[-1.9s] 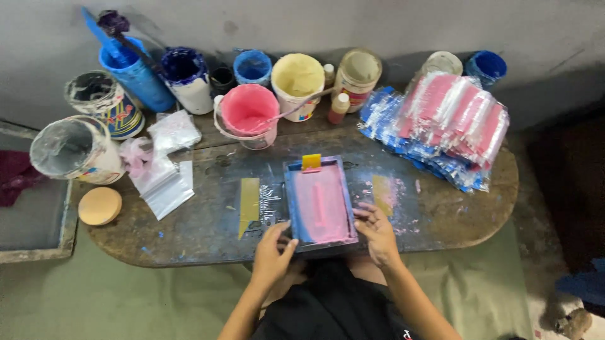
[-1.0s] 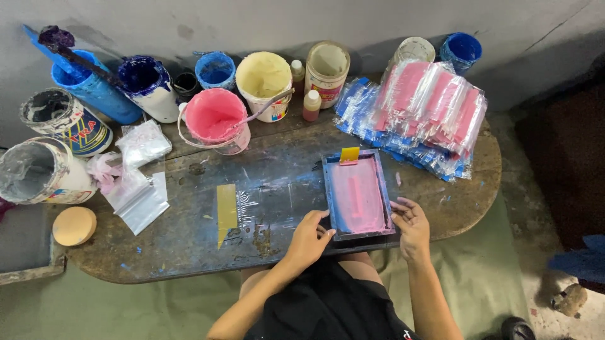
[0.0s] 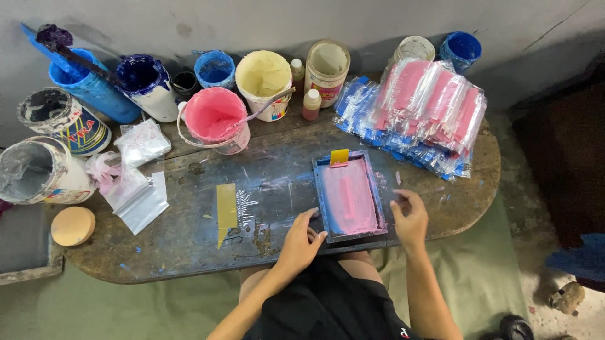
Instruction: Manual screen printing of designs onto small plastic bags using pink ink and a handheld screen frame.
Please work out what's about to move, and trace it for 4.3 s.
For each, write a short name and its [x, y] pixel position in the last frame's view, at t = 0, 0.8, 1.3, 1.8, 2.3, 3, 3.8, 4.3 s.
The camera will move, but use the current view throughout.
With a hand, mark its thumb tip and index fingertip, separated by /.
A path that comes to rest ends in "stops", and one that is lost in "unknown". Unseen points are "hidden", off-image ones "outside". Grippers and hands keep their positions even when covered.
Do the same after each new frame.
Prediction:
small yellow squeegee: [338, 158] [337, 157] [348, 165] [342, 185] [343, 192] [345, 201] [343, 184] [349, 177]
left hand: [324, 231]/[315, 211] [327, 246]/[323, 239] [327, 244]/[320, 242] [329, 243]/[323, 237] stops
right hand: [392, 201]/[397, 192] [349, 157]/[337, 146] [352, 167]/[349, 165] [350, 186]/[344, 185] [353, 194]/[348, 193] [355, 203]/[351, 202] [356, 185]/[352, 180] [357, 180]/[359, 178]

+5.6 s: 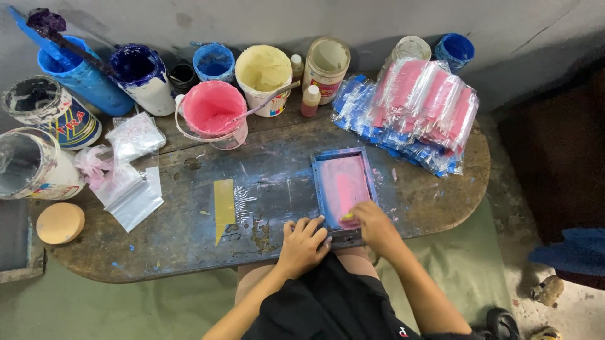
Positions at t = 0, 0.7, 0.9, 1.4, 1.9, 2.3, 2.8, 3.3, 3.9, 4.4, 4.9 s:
small yellow squeegee: [348, 217] [354, 181] [356, 204] [344, 180] [344, 211] [352, 197] [350, 191] [355, 186] [337, 156] stops
left hand: [332, 237]/[320, 238] [336, 235]/[322, 235] [336, 235]/[322, 236] [335, 237]/[321, 237] [336, 235]/[322, 236] [335, 236]/[322, 237] [336, 236]/[321, 236] [334, 237]/[321, 237] [332, 237]/[320, 237] [329, 236]/[325, 228] [307, 214]/[301, 203]
right hand: [359, 215]/[349, 215] [368, 185]/[359, 180] [370, 209]/[361, 203] [352, 183]/[348, 180] [358, 212]/[348, 208] [361, 199]/[354, 196] [365, 195]/[353, 190] [360, 184]/[357, 184] [344, 152]/[339, 148] [388, 172]/[383, 168] [372, 189]/[376, 187]

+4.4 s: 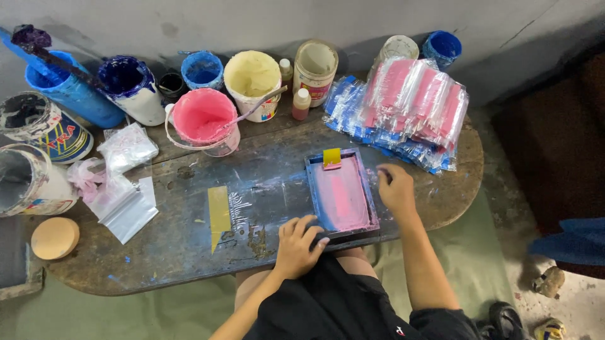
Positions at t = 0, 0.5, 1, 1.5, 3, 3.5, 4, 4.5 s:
small blue screen printing frame with pink ink: [341, 194] [343, 193] [343, 192] [344, 192] [314, 198] [308, 205] [314, 199] [314, 199]
left hand: [325, 239]/[321, 231] [302, 219]/[296, 207] [303, 216]/[298, 195] [304, 216]/[297, 193] [245, 222]/[241, 206] stops
right hand: [382, 172]/[377, 168] [366, 189]/[371, 188] [366, 192]/[372, 192] [368, 193]/[371, 192] [338, 198]/[343, 194] [334, 204]/[338, 201] [338, 198]/[343, 196] [337, 199]/[342, 197]

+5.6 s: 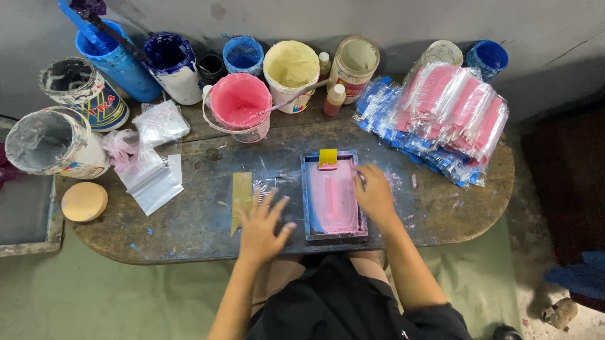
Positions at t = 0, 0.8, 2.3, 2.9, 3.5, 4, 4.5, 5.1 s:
small yellow squeegee: [328, 158] [326, 171] [334, 192] [322, 178] [330, 210] [337, 186] [331, 197] [323, 201]
left hand: [294, 224]/[288, 199] [317, 239]/[310, 206] stops
right hand: [354, 175]/[353, 169] [335, 172]/[331, 173] [340, 194]/[339, 193] [336, 182]/[328, 178] [343, 212]/[335, 212] [354, 188]/[344, 184] [342, 199]/[337, 198] [341, 203]/[331, 201]

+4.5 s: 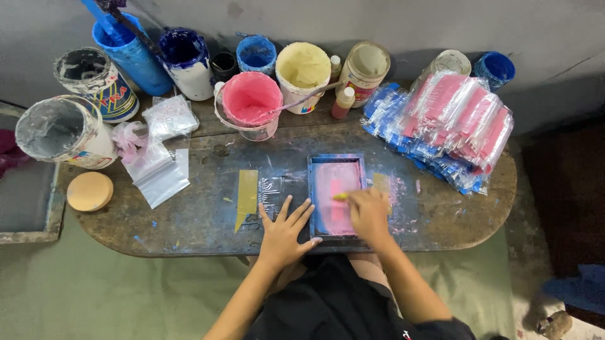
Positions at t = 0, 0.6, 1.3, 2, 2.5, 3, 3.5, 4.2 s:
small yellow squeegee: [340, 196] [332, 201] [332, 165] [346, 159] stops
left hand: [321, 239]/[314, 207] [322, 239]/[314, 206] [320, 239]/[314, 207] [322, 240]/[313, 205] [292, 204]/[280, 179] [281, 206]/[273, 185] [274, 207]/[269, 184] [272, 207]/[269, 185]
right hand: [347, 201]/[342, 199] [345, 205]/[335, 203] [341, 156]/[337, 157] [367, 158]/[367, 144] [369, 202]/[372, 194] [362, 209]/[368, 192] [366, 206]/[369, 191] [376, 204]/[380, 187]

